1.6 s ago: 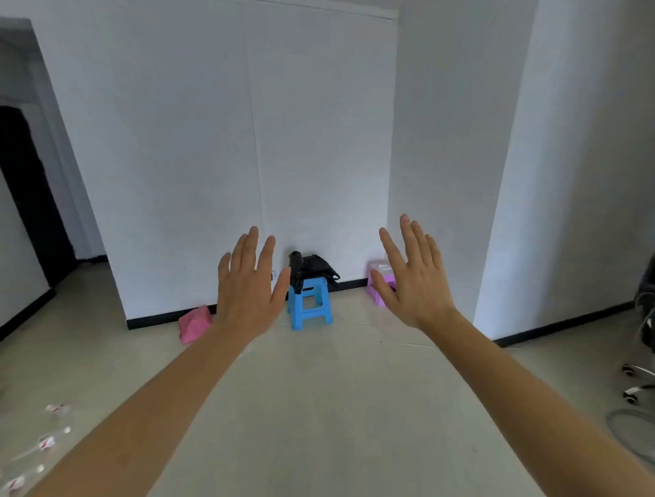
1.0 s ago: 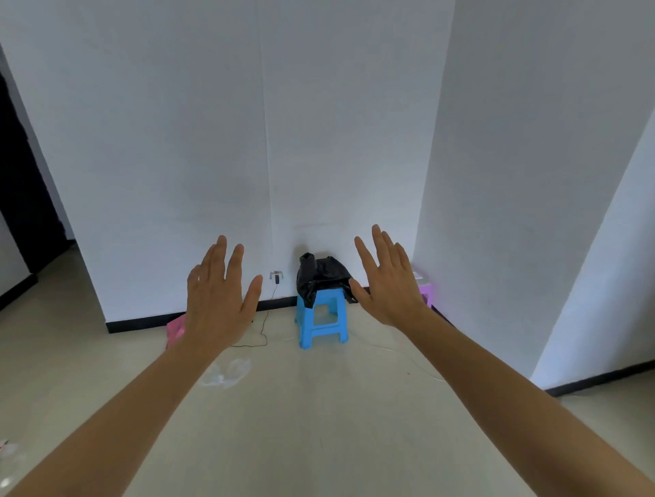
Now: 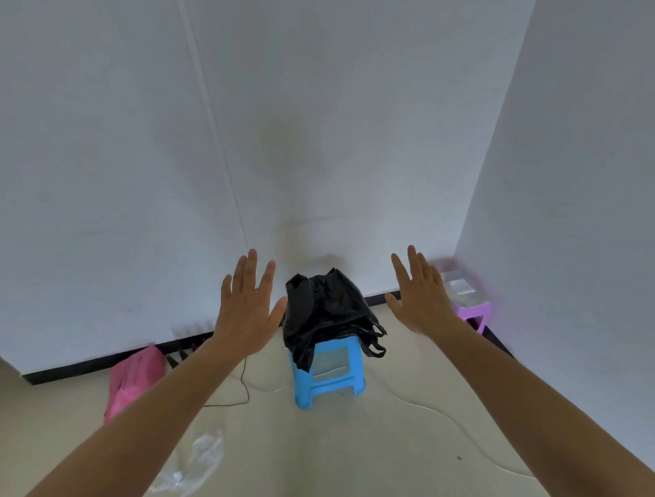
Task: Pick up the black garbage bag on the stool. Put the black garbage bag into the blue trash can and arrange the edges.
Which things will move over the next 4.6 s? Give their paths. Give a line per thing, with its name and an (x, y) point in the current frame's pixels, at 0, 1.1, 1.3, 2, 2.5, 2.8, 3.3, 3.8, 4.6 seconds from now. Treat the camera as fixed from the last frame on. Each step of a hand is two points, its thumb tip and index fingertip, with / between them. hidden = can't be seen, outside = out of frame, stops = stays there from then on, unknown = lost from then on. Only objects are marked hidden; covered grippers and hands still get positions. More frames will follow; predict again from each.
black garbage bag: (325, 305) (320, 298) (320, 301) (369, 260) (545, 328) outside hidden hidden hidden
left hand: (283, 296)/(269, 262) (313, 331)/(307, 324) (303, 329)/(304, 325) (334, 241)/(339, 234) (525, 257)/(530, 254) outside unknown
right hand: (388, 292)/(398, 253) (356, 318)/(357, 303) (360, 313)/(359, 311) (420, 246)/(422, 248) outside outside unknown

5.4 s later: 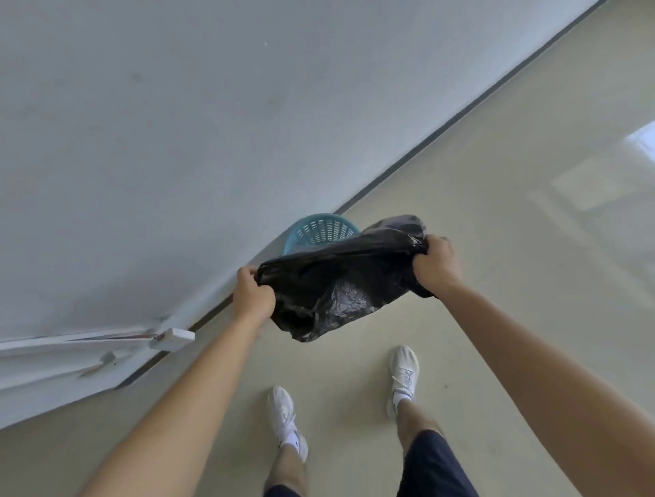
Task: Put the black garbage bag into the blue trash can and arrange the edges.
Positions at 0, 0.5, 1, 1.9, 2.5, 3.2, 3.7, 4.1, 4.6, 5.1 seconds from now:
black garbage bag: (343, 277) (329, 258) (320, 250) (325, 261) (325, 280) (325, 270) (327, 271) (327, 266) (328, 257) (331, 265)
left hand: (259, 292)/(262, 273) (297, 283)/(297, 264) (301, 275)/(304, 257) (285, 260)/(286, 244) (276, 262)/(274, 259) (287, 270)/(292, 268) (298, 267)/(296, 271) (290, 257)/(279, 253) (290, 268)/(287, 261) (300, 272)/(293, 261)
right hand: (425, 262)/(415, 253) (372, 264)/(366, 253) (340, 263)/(340, 265) (344, 235)/(353, 233) (352, 256)/(343, 251) (338, 238)/(338, 232) (341, 238)/(347, 238) (343, 248)/(343, 240) (371, 239)/(367, 244) (380, 239)/(385, 232)

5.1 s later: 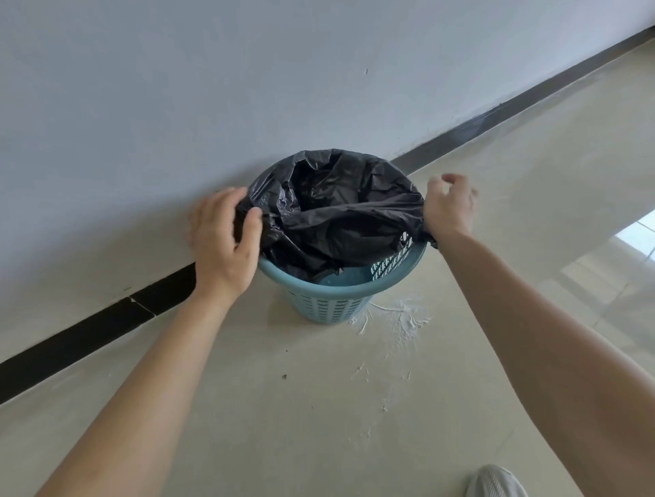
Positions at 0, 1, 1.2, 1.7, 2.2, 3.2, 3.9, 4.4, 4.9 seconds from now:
black garbage bag: (333, 210) (328, 212) (328, 203) (334, 213) (347, 213) (308, 237) (307, 235) (292, 229) (294, 240)
left hand: (257, 209)/(245, 191) (320, 284)/(303, 258) (312, 269)/(299, 252) (322, 292)/(311, 279) (319, 272)/(321, 261) (282, 239)/(269, 251) (256, 197)/(259, 213) (333, 293)/(305, 287) (225, 232)/(209, 193)
right hand: (438, 178)/(443, 177) (402, 237)/(398, 227) (397, 242)/(391, 226) (405, 278)/(393, 264) (436, 187)/(439, 183) (348, 187)/(378, 147) (385, 170)/(380, 153) (373, 207)/(352, 215) (362, 212)/(367, 173)

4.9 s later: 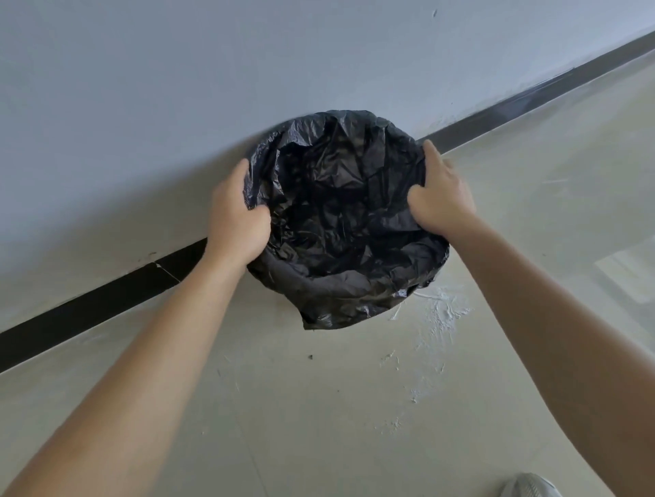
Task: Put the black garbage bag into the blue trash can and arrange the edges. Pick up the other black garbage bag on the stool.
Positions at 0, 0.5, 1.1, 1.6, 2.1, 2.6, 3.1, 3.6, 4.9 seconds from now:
left hand: (259, 200)/(243, 153) (240, 108)/(179, 54) unknown
right hand: (415, 188)/(424, 141) (417, 80)/(468, 19) unknown

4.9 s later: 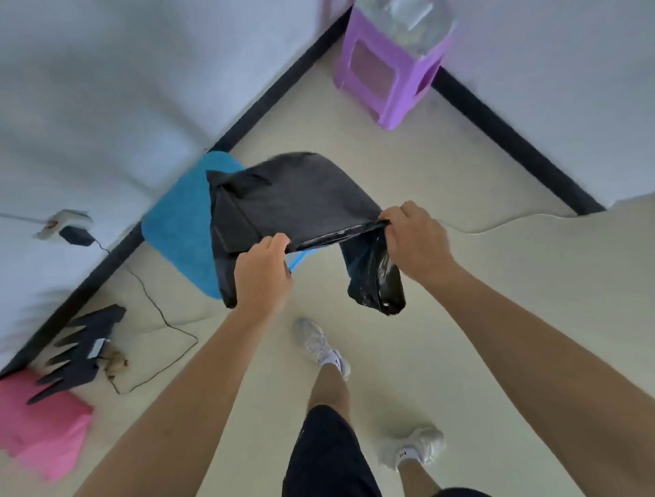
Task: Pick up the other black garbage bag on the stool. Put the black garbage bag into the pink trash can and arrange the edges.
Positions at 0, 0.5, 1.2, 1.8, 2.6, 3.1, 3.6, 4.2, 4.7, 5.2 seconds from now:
black garbage bag: (302, 210) outside outside hidden hidden hidden hidden hidden outside outside
left hand: (274, 261)/(282, 249) outside unknown
right hand: (393, 223)/(386, 217) outside outside unknown

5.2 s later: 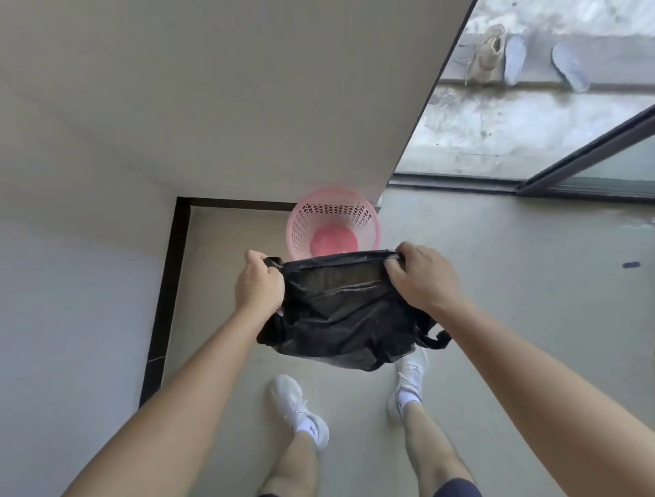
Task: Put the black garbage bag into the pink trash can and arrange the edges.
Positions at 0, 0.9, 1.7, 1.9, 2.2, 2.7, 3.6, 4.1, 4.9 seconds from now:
black garbage bag: (343, 309) (340, 264) (327, 260) (317, 278) (310, 281) (311, 260) (312, 260) (302, 262) (319, 268)
left hand: (262, 270)/(263, 262) (302, 222)/(292, 225) (294, 254)/(294, 239) (279, 265)/(285, 248) (282, 254)/(276, 251) (277, 221)/(282, 223) (273, 236)/(276, 233) (266, 232)/(268, 233) (272, 247)/(271, 251)
right hand: (394, 254)/(403, 265) (384, 231)/(396, 228) (361, 267)/(361, 252) (356, 281)/(358, 269) (333, 262)/(338, 246) (321, 278)/(316, 270) (333, 227)/(330, 212) (326, 234)/(322, 231) (352, 227)/(357, 231)

